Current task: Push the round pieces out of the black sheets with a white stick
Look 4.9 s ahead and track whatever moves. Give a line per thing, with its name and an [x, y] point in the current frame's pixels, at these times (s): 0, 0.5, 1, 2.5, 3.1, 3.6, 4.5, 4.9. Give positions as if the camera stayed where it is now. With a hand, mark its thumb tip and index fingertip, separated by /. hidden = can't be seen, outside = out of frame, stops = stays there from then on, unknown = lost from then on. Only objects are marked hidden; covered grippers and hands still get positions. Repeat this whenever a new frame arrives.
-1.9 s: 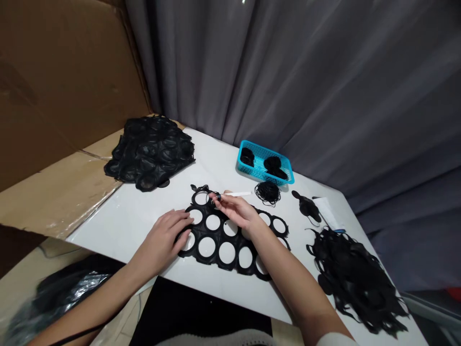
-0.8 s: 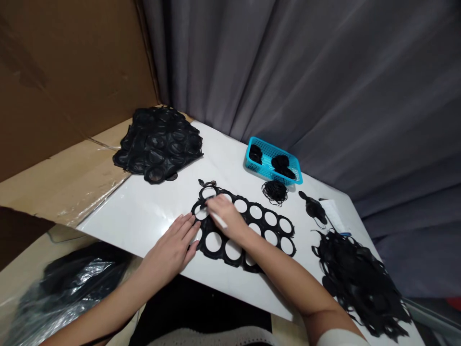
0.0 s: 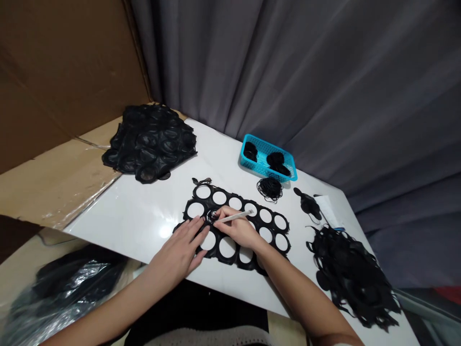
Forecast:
white stick: [233, 217] [229, 222] [242, 201] [257, 205] [255, 227] [265, 234] [229, 249] [217, 273]
bunch of thin black rings: [213, 215] [211, 216] [225, 203] [226, 215] [229, 227] [223, 231] [212, 239] [207, 238]
left hand: [204, 248]/[210, 229] [203, 248]/[210, 228] [205, 247]/[210, 228] [225, 222]/[223, 210] [226, 231]/[229, 216] [198, 255]/[203, 243] [194, 272]/[206, 255] [192, 270]/[206, 257]
right hand: [215, 222]/[222, 225] [213, 226]/[219, 231] [226, 206]/[234, 208] [235, 211]/[245, 213] [240, 226]/[243, 224] [241, 238]/[251, 243] [209, 251]/[214, 258] [210, 253]/[206, 256]

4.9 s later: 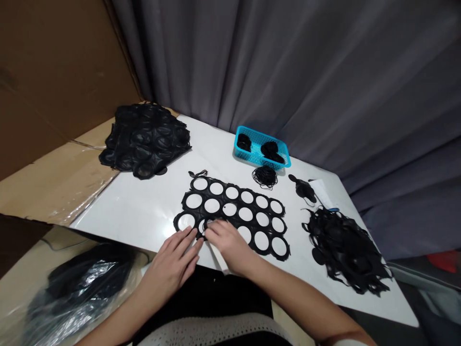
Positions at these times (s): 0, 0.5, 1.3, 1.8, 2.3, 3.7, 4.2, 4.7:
white stick: [217, 255] [237, 189] [204, 225] [202, 233] [243, 171] [243, 217] [257, 206] [264, 206]
bunch of thin black rings: [205, 225] [219, 197] [189, 221] [189, 221] [231, 173] [231, 206] [233, 205] [234, 215]
left hand: [194, 254]/[205, 242] [190, 257]/[198, 239] [178, 257]/[187, 240] [178, 256]/[188, 239] [178, 255]/[186, 239] [217, 234]/[228, 217] [217, 235]/[227, 217] [234, 218]/[245, 196]
right hand: [209, 238]/[206, 241] [217, 195]/[227, 198] [187, 235]/[194, 237] [187, 237]/[193, 240] [230, 171]/[236, 176] [229, 214]/[234, 220] [235, 207]/[242, 211] [249, 214]/[252, 215]

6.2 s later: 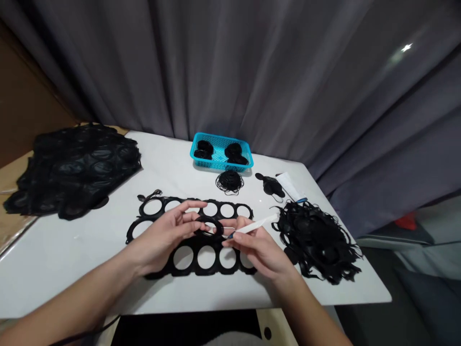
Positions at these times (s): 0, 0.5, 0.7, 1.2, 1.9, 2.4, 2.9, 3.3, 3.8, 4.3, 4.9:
white stick: [254, 226] [261, 215] [262, 215] [280, 209] [283, 215] [295, 214] [261, 205] [259, 206] [290, 192] [263, 228] [264, 234]
bunch of thin black rings: [210, 227] [199, 138] [203, 137] [208, 143] [208, 143] [208, 143] [208, 143] [208, 143] hidden hidden hidden
left hand: [205, 221]/[206, 205] [208, 131]/[206, 132] [213, 131]/[210, 131] [208, 128]/[207, 126] [207, 141]/[205, 136] [209, 144]/[211, 146] [239, 245]/[248, 230] [235, 245]/[246, 227] [238, 246]/[246, 228] [234, 256]/[245, 240] [235, 257]/[247, 240]
right hand: [234, 235]/[239, 235] [241, 217]/[239, 219] [242, 217]/[241, 220] [258, 206]/[261, 214] [260, 207]/[259, 213] [269, 204]/[270, 210] [244, 209]/[247, 212] [244, 210]/[249, 213] [274, 191]/[272, 194] [247, 232]/[248, 232] [246, 235]/[247, 238]

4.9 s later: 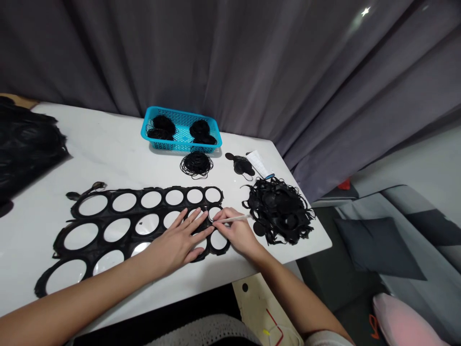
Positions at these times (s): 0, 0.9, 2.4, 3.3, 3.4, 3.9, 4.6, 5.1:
white stick: [232, 219] [240, 240] [220, 246] [245, 207] [234, 207] [219, 216] [216, 222] [211, 213]
bunch of thin black rings: hidden hidden hidden [217, 212] [213, 210] [198, 216] [194, 220] [193, 220]
left hand: [204, 247]/[215, 228] [199, 267]/[217, 252] [181, 287]/[196, 264] [179, 289]/[195, 263] [182, 288]/[195, 261] [190, 262]/[195, 239] [187, 260]/[195, 235] [187, 260]/[195, 237]
right hand: [214, 223]/[215, 226] [220, 246]/[221, 249] [199, 255]/[199, 259] [224, 204]/[223, 210] [223, 200]/[223, 206] [202, 219]/[203, 222] [196, 228]/[203, 234] [193, 227]/[201, 227]

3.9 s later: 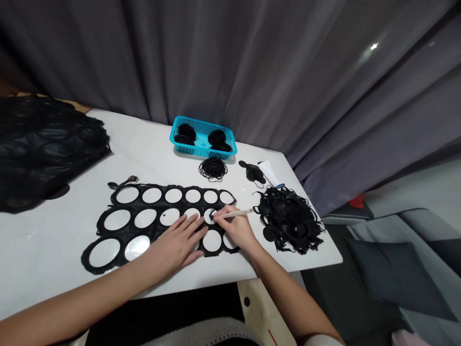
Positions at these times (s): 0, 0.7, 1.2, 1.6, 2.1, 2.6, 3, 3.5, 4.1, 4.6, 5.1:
white stick: [233, 214] [230, 220] [226, 211] [223, 238] [264, 157] [231, 161] [227, 192] [226, 194] [244, 177] [232, 181] [207, 196]
bunch of thin black rings: [214, 212] [210, 216] [209, 216] [211, 216] [250, 164] [211, 164] hidden hidden hidden hidden hidden
bunch of thin black rings: hidden hidden hidden hidden hidden hidden hidden hidden [226, 182] [213, 185] [189, 197]
left hand: [205, 253]/[209, 234] [202, 252]/[210, 230] [201, 252]/[209, 232] [200, 252]/[210, 231] [196, 250]/[208, 232] [197, 251]/[208, 233] [204, 241]/[207, 216] [202, 236]/[209, 215] [201, 236]/[209, 216] [188, 233]/[192, 211] [187, 233]/[190, 210]
right hand: [217, 216]/[218, 219] [211, 224]/[217, 230] [209, 222]/[216, 223] [210, 229]/[208, 233] [255, 159]/[256, 162] [215, 162]/[219, 166] [211, 195]/[216, 197] [210, 200]/[216, 203] [233, 179]/[233, 183] [217, 185]/[219, 188] [193, 204]/[194, 207]

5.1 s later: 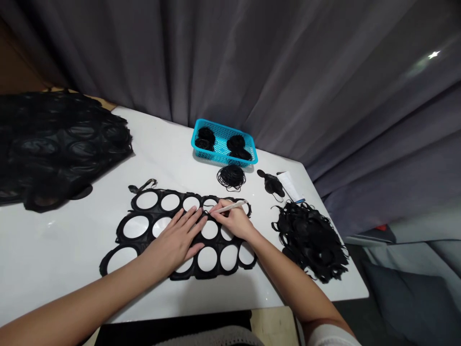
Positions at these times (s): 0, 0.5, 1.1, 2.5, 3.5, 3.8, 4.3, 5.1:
white stick: [228, 207] [228, 206] [250, 188] [227, 235] [234, 257] [251, 241] [233, 263] [268, 214]
bunch of thin black rings: [209, 206] [209, 205] [234, 189] [210, 229] [206, 262] [219, 246] [207, 261] [247, 212]
left hand: [205, 243]/[209, 219] [205, 243]/[209, 220] [202, 242]/[208, 219] [194, 265]/[208, 244] [190, 299]/[205, 278] [191, 301]/[206, 279] [190, 300]/[206, 279] [188, 298]/[204, 280]
right hand: [213, 213]/[214, 217] [212, 211]/[212, 214] [243, 188]/[239, 190] [209, 241]/[213, 247] [213, 268]/[216, 271] [227, 246]/[230, 250] [211, 274]/[214, 277] [254, 206]/[252, 210]

